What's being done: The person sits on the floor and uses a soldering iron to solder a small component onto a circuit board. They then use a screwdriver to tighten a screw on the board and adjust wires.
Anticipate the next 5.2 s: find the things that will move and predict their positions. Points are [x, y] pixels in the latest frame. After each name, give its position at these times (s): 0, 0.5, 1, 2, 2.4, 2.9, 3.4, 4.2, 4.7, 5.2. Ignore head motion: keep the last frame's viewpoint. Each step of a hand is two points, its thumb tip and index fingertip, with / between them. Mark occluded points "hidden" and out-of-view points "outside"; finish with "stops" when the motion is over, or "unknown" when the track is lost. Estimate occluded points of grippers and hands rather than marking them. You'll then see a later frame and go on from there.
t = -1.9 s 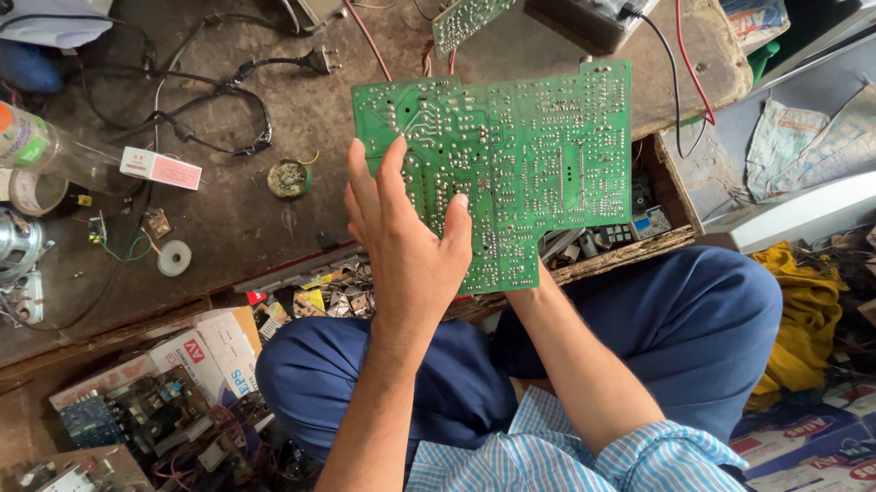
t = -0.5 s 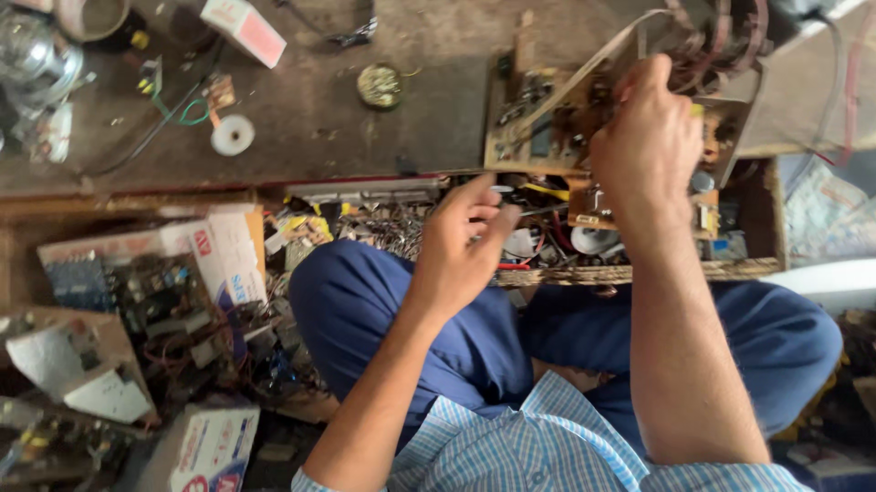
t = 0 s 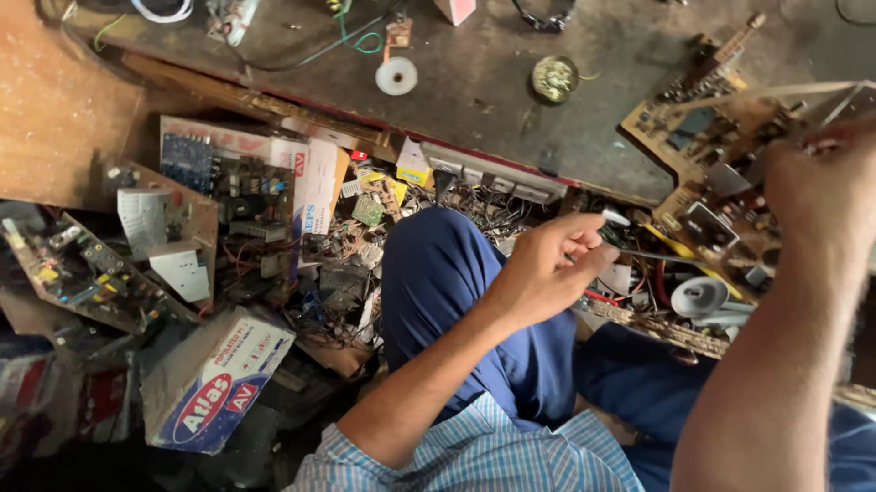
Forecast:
small electronic component: hidden hidden hidden [796, 368] [809, 374] [827, 373] [817, 379] hidden hidden hidden
left hand: [613, 255]/[602, 218] [427, 173]/[419, 151] [299, 10]/[288, 15] [813, 368]/[823, 358] [832, 378]/[844, 371] [854, 370]/[864, 365] [850, 377]/[859, 373] [778, 375]/[759, 371] [749, 363]/[716, 389] [755, 353]/[733, 343]
right hand: [784, 152]/[815, 139] [783, 259]/[793, 252] [788, 329]/[801, 326] [788, 365]/[767, 360] [797, 375]/[776, 369] [821, 374]/[799, 363] [805, 375]/[793, 364] [767, 377]/[779, 378] [731, 378]/[744, 381] [736, 354]/[736, 350]

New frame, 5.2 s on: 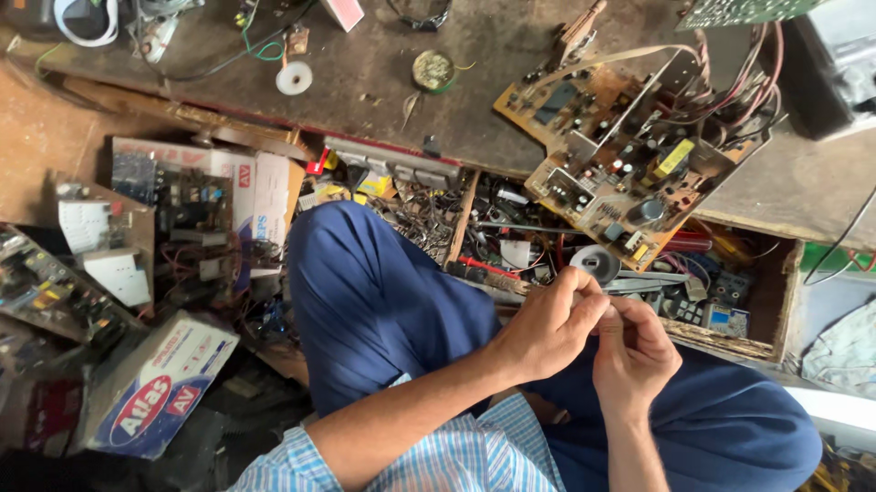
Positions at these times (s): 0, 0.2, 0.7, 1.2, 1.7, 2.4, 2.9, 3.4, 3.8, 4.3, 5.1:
large circuit board, green and brown: [632, 150] [632, 150] [632, 150] [632, 150] [632, 150] [632, 150] [613, 146] [606, 134] [604, 134] [601, 140] [609, 137]
small electronic component: hidden hidden hidden hidden [574, 275] [635, 203] [690, 136] hidden hidden hidden hidden
left hand: [602, 296]/[590, 292] [587, 290]/[580, 291] [526, 256]/[520, 292] [578, 251]/[561, 252] [569, 263]/[567, 257] [364, 67]/[367, 65] [585, 141]/[587, 111] [597, 152]/[598, 136] [596, 153]/[597, 136] [595, 161]/[597, 141] [597, 163]/[600, 146]
right hand: [605, 307]/[606, 303] [594, 305]/[596, 303] [534, 287]/[537, 283] [577, 276]/[571, 264] [592, 283]/[585, 279] [635, 325]/[644, 311] [701, 159]/[698, 143] [651, 131]/[667, 120] [634, 127]/[653, 130] [625, 137]/[641, 141] [628, 132]/[643, 144]

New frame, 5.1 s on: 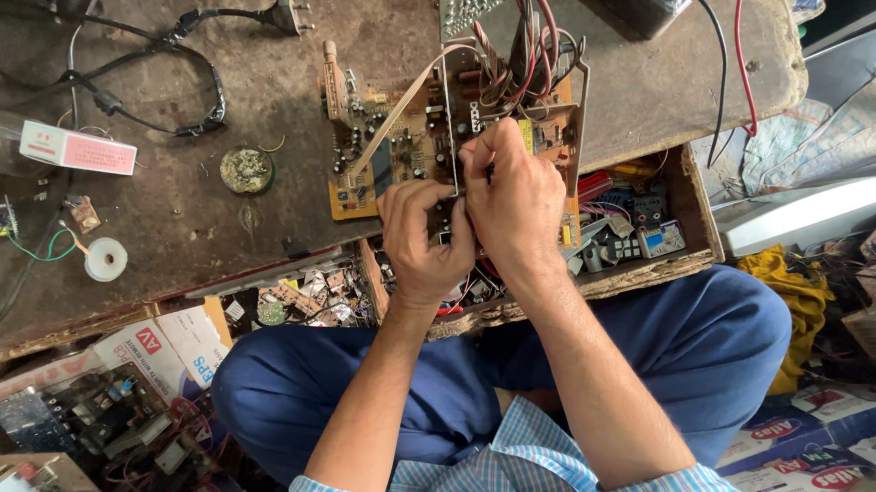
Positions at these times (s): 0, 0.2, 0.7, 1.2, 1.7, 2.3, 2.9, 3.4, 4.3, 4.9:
large circuit board, green and brown: [454, 157] [454, 158] [452, 157] [455, 155] [454, 156] [421, 189] [405, 201] [453, 177] stops
left hand: [456, 198]/[447, 188] [458, 198]/[447, 188] [456, 199]/[447, 189] [456, 199]/[447, 189] [457, 200]/[446, 189] [416, 286]/[387, 242] [404, 230]/[376, 186] [477, 203]/[409, 134] [470, 204]/[413, 121] [468, 204]/[420, 117]
right hand: [468, 150]/[488, 158] [469, 151]/[489, 159] [468, 154]/[487, 145] [472, 153]/[483, 154] [477, 176]/[480, 150] [460, 205]/[478, 165] [485, 171]/[486, 147] [479, 181]/[478, 168] [465, 169]/[459, 148] [465, 167]/[461, 147]

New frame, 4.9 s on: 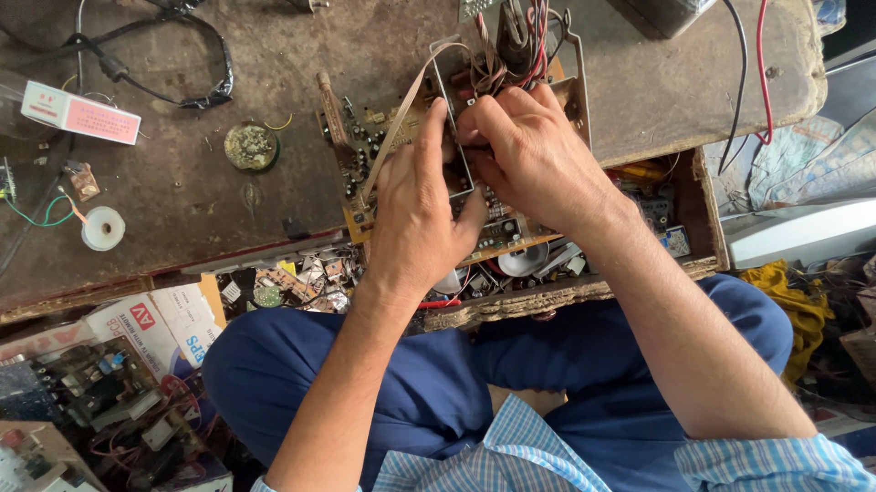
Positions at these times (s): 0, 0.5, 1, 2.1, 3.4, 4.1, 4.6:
long screwdriver with red-orange handle: hidden hidden hidden hidden [618, 237] [814, 351] [662, 176]
left hand: [474, 193]/[432, 99] [475, 192]/[429, 92] [480, 190]/[442, 91] [480, 193]/[441, 97] [404, 309]/[391, 286] [622, 361]/[580, 347] [438, 266]/[406, 238]
right hand: [474, 155]/[471, 133] [476, 156]/[472, 129] [482, 156]/[477, 125] [485, 158]/[470, 117] [669, 256]/[668, 213] [701, 373]/[724, 345] [557, 153]/[593, 150]

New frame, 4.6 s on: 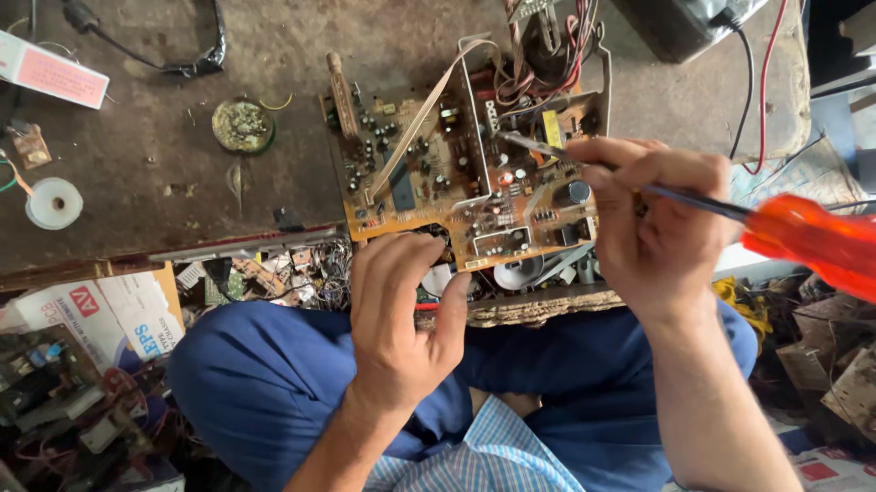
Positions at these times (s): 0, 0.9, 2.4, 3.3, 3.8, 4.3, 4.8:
large circuit board, green and brown: [465, 164] [465, 164] [465, 164] [465, 164] [465, 164] [478, 165] [480, 180]
long screwdriver with red-orange handle: [712, 206] [823, 280] outside [677, 472] [609, 405] [733, 341] [779, 340]
left hand: [462, 276]/[436, 246] [513, 232]/[509, 185] [522, 274]/[546, 276] [620, 354]/[641, 349] [602, 330]/[607, 327] [473, 105]/[463, 117] [466, 145]/[449, 153]
right hand: [600, 171]/[643, 172] [760, 255]/[826, 281] [703, 430]/[739, 447] [641, 432]/[671, 457] outside/[583, 448] [706, 462]/[684, 410] [738, 466]/[719, 413]

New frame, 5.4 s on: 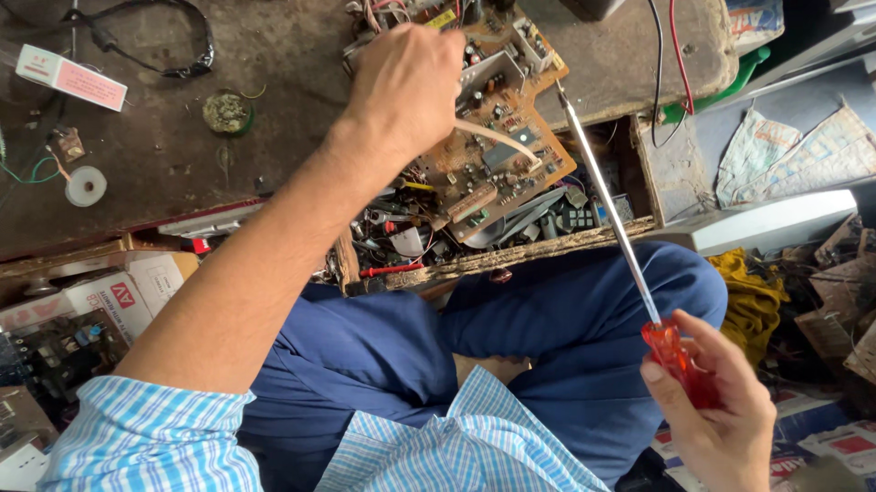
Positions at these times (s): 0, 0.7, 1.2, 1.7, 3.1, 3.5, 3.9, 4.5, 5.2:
long screwdriver with red-orange handle: [630, 253] [574, 241] [560, 238] [544, 233] [552, 283] [529, 243] [521, 240] [510, 239] [500, 251]
left hand: [430, 73]/[437, 67] [442, 83]/[475, 69] [445, 83]/[473, 70] [443, 82]/[469, 72] [440, 82]/[463, 81] stops
right hand: [651, 367]/[679, 318] [611, 333]/[624, 289] [595, 320]/[604, 277] [571, 318]/[583, 277] [588, 378]/[590, 333] [555, 333]/[560, 294] [546, 326]/[552, 288] [531, 328]/[539, 290] [525, 323]/[519, 290]

